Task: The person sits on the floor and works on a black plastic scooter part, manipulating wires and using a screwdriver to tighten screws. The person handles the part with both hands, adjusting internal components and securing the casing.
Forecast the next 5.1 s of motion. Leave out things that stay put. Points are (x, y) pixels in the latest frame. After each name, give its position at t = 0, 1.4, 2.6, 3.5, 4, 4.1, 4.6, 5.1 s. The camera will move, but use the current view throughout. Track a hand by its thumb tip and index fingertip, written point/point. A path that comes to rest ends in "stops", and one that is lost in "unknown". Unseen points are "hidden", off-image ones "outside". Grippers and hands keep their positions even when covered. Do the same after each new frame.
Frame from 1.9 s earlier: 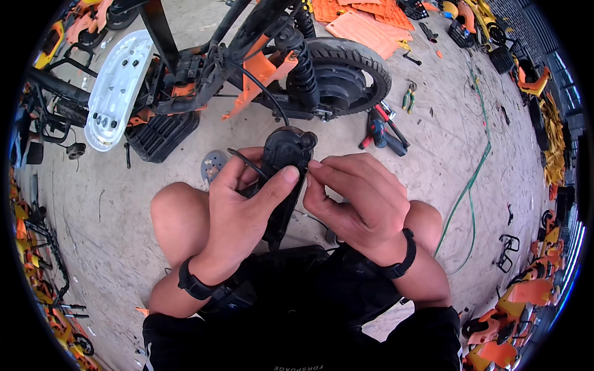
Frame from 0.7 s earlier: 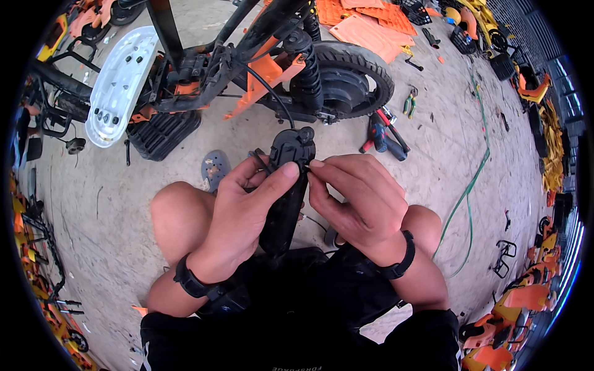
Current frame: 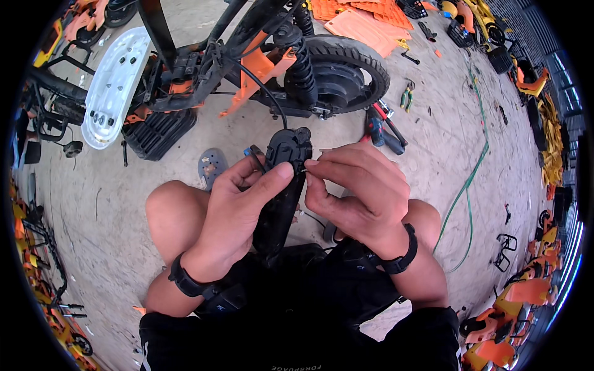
black plastic scooter light housing: (281, 188) (279, 193) (281, 192) (280, 190) (277, 189) (266, 183) (178, 191) hidden
small silver screw: (304, 169) (305, 176) (304, 170) (302, 169) (299, 164) (280, 149) hidden hidden
left hand: (284, 165)/(288, 162) (287, 172)/(285, 164) (286, 167)/(288, 166) (285, 168)/(283, 162) (281, 159)/(286, 164) (259, 149)/(272, 159) (153, 152)/(194, 158) (160, 168)/(172, 139)
right hand: (315, 170)/(318, 161) (316, 177)/(319, 169) (315, 173)/(321, 164) (308, 173)/(316, 164) (310, 175)/(315, 145) (326, 145)/(326, 117) (305, 188)/(300, 191) (359, 159)/(326, 147)

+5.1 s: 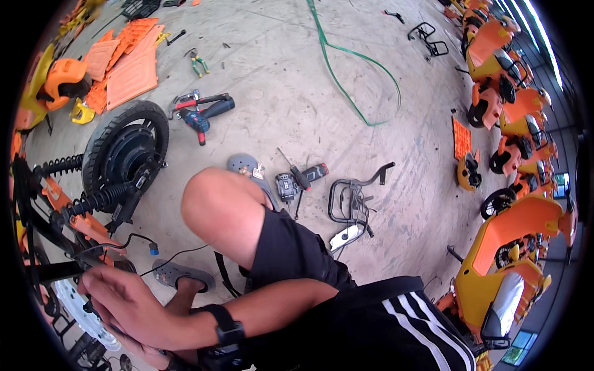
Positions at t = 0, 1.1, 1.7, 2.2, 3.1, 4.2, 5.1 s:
black plastic scooter light housing: hidden (137, 313) (138, 320) (139, 317) (137, 313) (153, 322) (169, 323)
screwdriver with black and red handle: (295, 172) (238, 190) (182, 261) (183, 259) (196, 255) (169, 259) (167, 258)
small silver screw: hidden (125, 297) (129, 306) (130, 303) (123, 296) (143, 301) (176, 312)
left hand: (116, 329)/(107, 311) (122, 310)/(124, 291) (124, 318)/(125, 296) (125, 312)/(126, 296) (122, 308)/(124, 295) (140, 310)/(139, 298) (169, 319)/(161, 304)
right hand: (93, 269)/(88, 281) (233, 238)/(221, 196) (186, 295)/(152, 270) (191, 289)/(154, 275) (199, 285)/(189, 263) (165, 287)/(141, 269) (150, 289)/(133, 260)

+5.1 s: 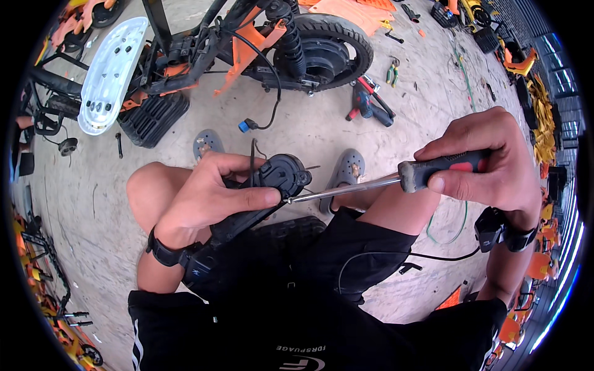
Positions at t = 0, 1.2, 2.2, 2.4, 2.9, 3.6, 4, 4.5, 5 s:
black plastic scooter light housing: (257, 198) (286, 147) (301, 151) (301, 151) (301, 155) (299, 154) (295, 159) stops
screwdriver with black and red handle: (401, 177) (376, 146) (386, 139) (385, 137) (389, 134) (362, 162) (373, 142) (374, 139) (376, 137)
small silver screw: (287, 201) (314, 131) (332, 136) (333, 138) (337, 131) (327, 129) (325, 139) (326, 141) (327, 147)
left hand: (273, 198)/(273, 177) (292, 135)/(292, 126) (316, 133)/(308, 128) (316, 133)/(307, 128) (314, 130)/(313, 132) (312, 130)/(309, 132) (311, 138)/(305, 135) (307, 140)/(301, 133) (310, 143)/(305, 136)
right hand: (439, 191)/(428, 158) (319, 143)/(322, 123) (330, 143)/(339, 133) (330, 144)/(337, 134) (334, 138)/(343, 128) (329, 135)/(340, 127) (329, 145)/(336, 138) (329, 145)/(335, 137) (330, 150)/(336, 142)

